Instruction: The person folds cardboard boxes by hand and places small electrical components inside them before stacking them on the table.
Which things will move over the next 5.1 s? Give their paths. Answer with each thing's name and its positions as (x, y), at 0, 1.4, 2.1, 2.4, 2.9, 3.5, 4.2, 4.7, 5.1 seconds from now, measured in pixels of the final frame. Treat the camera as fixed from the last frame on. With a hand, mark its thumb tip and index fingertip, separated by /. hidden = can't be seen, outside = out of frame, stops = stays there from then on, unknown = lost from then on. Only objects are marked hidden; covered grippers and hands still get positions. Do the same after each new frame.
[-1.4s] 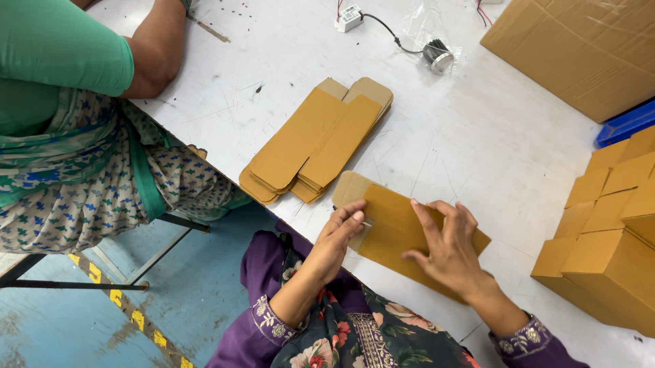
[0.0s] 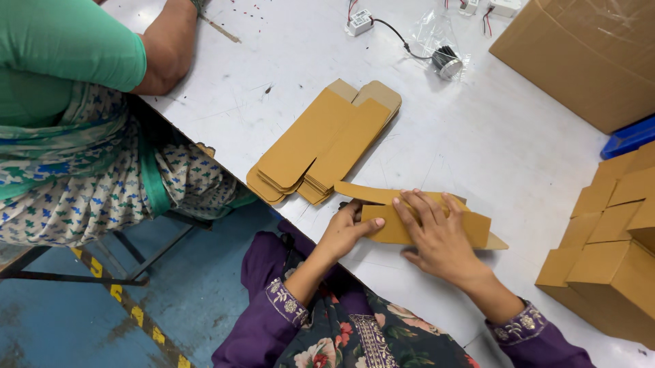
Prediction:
small brown cardboard box: (414, 218) (394, 257) (394, 260) (393, 260) (389, 268) (392, 266) (393, 276) stops
left hand: (380, 220)/(377, 204) (385, 230)/(379, 186) (393, 277)/(387, 245) (387, 274)/(389, 238) (383, 259)/(387, 226) (408, 273)/(381, 204) (391, 251)/(398, 238) (399, 274)/(390, 246) (392, 279)/(386, 253)
right hand: (404, 255)/(397, 198) (397, 279)/(410, 237) (391, 282)/(431, 231) (394, 279)/(412, 235) (423, 250)/(411, 237) (423, 246)/(418, 234) (419, 259)/(416, 242) (407, 274)/(406, 250) (404, 272)/(405, 256)

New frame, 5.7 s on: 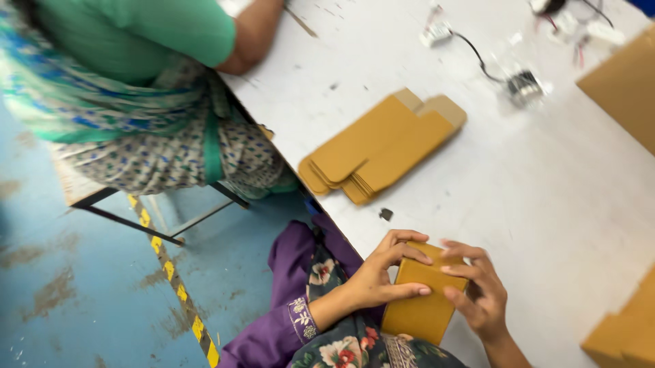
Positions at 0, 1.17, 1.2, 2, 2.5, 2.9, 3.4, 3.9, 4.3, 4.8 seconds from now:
small brown cardboard box: (423, 291) (440, 211) (440, 211) (439, 206) (437, 207) (429, 203) (433, 197) (442, 221) (437, 195) (438, 199)
bagged LED light with wired white driver: (522, 86) (522, 86) (522, 86) (544, 161) (585, 207) (478, 196) (435, 207) (452, 231) (442, 204) (443, 208)
left hand: (424, 287)/(423, 257) (428, 239)/(410, 184) (428, 239)/(410, 185) (431, 236)/(410, 187) (428, 237)/(407, 189) (422, 235)/(404, 189) (422, 237)/(402, 191) (422, 237)/(407, 195) (424, 233)/(403, 189) (424, 235)/(403, 191)
right hand: (446, 295)/(451, 265) (491, 141)/(508, 128) (493, 126)/(515, 108) (574, 136)/(568, 133) outside (544, 177)/(549, 177) (434, 219)/(440, 202) (440, 305)/(462, 244) (465, 269)/(485, 244) (424, 289)/(439, 260)

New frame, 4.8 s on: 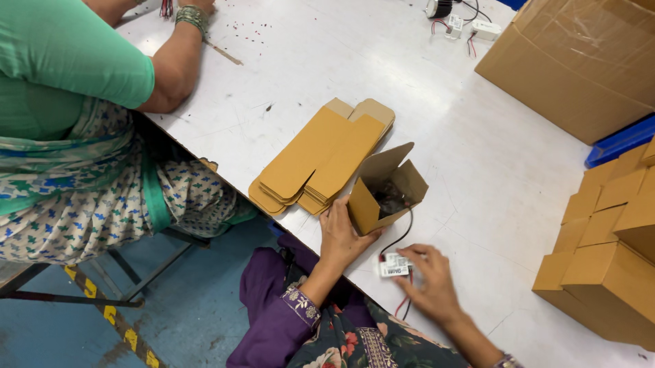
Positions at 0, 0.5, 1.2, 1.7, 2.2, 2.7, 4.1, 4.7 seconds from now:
small brown cardboard box: (385, 195) (377, 195) (380, 195) (387, 195) (385, 195) (379, 198) (380, 205) (380, 211)
left hand: (382, 231)/(353, 195) (379, 231)/(351, 194) (379, 231)/(350, 196) (381, 233)/(353, 196) (382, 233)/(354, 196) (383, 234)/(353, 199) (373, 202)/(369, 181) (379, 244)/(371, 209)
right hand: (394, 283)/(400, 251) (421, 204)/(425, 184) (417, 240)/(407, 199) (434, 259)/(425, 226) (411, 173)/(424, 165) (394, 189)/(392, 185) (387, 196)/(386, 176) (394, 236)/(388, 199)

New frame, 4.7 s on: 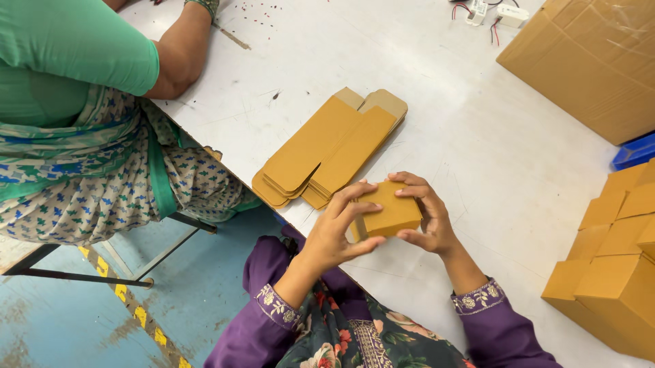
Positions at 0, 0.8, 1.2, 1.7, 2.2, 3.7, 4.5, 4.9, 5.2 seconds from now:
small brown cardboard box: (387, 210) (389, 205) (389, 204) (389, 203) (398, 193) (644, 291) stops
small brown cardboard box: (331, 144) (331, 144) (331, 144) (331, 144) (331, 144) (331, 144) (328, 141) (348, 134) (414, 144)
left hand: (384, 242)/(378, 206) (383, 226)/(382, 213) (380, 230)/(386, 218) (381, 237)/(391, 223) (375, 222)/(369, 201) (381, 225)/(380, 215) (312, 152)/(286, 131) (318, 152)/(308, 144) (361, 204)/(351, 192)
right hand: (400, 236)/(397, 196) (406, 221)/(394, 199) (373, 237)/(394, 184) (374, 231)/(403, 210) (372, 240)/(410, 180) (481, 229)/(486, 221) (345, 187)/(348, 166) (372, 177)/(370, 161) (437, 166)/(448, 145)

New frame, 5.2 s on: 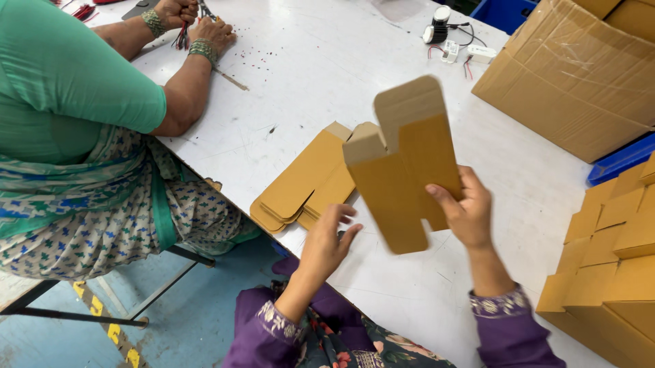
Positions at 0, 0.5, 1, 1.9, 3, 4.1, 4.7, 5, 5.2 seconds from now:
small brown cardboard box: (407, 169) (405, 229) (392, 237) (370, 224) (386, 244) (388, 255) (399, 259) (409, 264) (403, 274)
left hand: (361, 226)/(351, 215) (360, 226)/(353, 207) (372, 254)/(367, 243) (364, 248)/(363, 228) (326, 230)/(362, 209) (372, 252)/(368, 227) (379, 259)/(380, 236) (400, 268)/(395, 230) (414, 276)/(395, 222)
right hand: (430, 188)/(438, 169) (416, 236)/(410, 207) (409, 253)/(396, 216) (379, 255)/(389, 200) (382, 280)/(402, 236) (382, 272)/(414, 218) (392, 269)/(414, 222) (431, 247)/(424, 235) (431, 248)/(423, 243)

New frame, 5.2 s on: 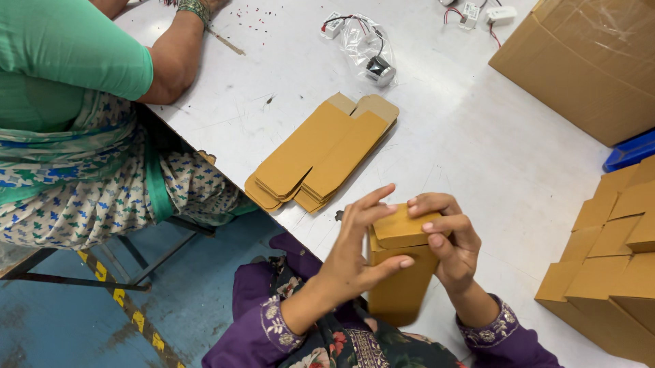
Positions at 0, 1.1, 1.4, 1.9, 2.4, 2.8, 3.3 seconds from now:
small brown cardboard box: (402, 259) (394, 267) (388, 264) (387, 266) (383, 262) (355, 251) (367, 208)
left hand: (414, 262)/(397, 205) (414, 294)/(391, 241) (401, 266)/(379, 231) (398, 272)/(379, 236) (389, 263)/(370, 234) (294, 192)/(316, 184) (376, 253)/(339, 196)
right hand: (434, 233)/(426, 227) (399, 275)/(402, 247) (395, 253)/(405, 232) (391, 256)/(398, 228) (403, 252)/(408, 214) (381, 257)/(409, 196) (390, 241)/(389, 192)

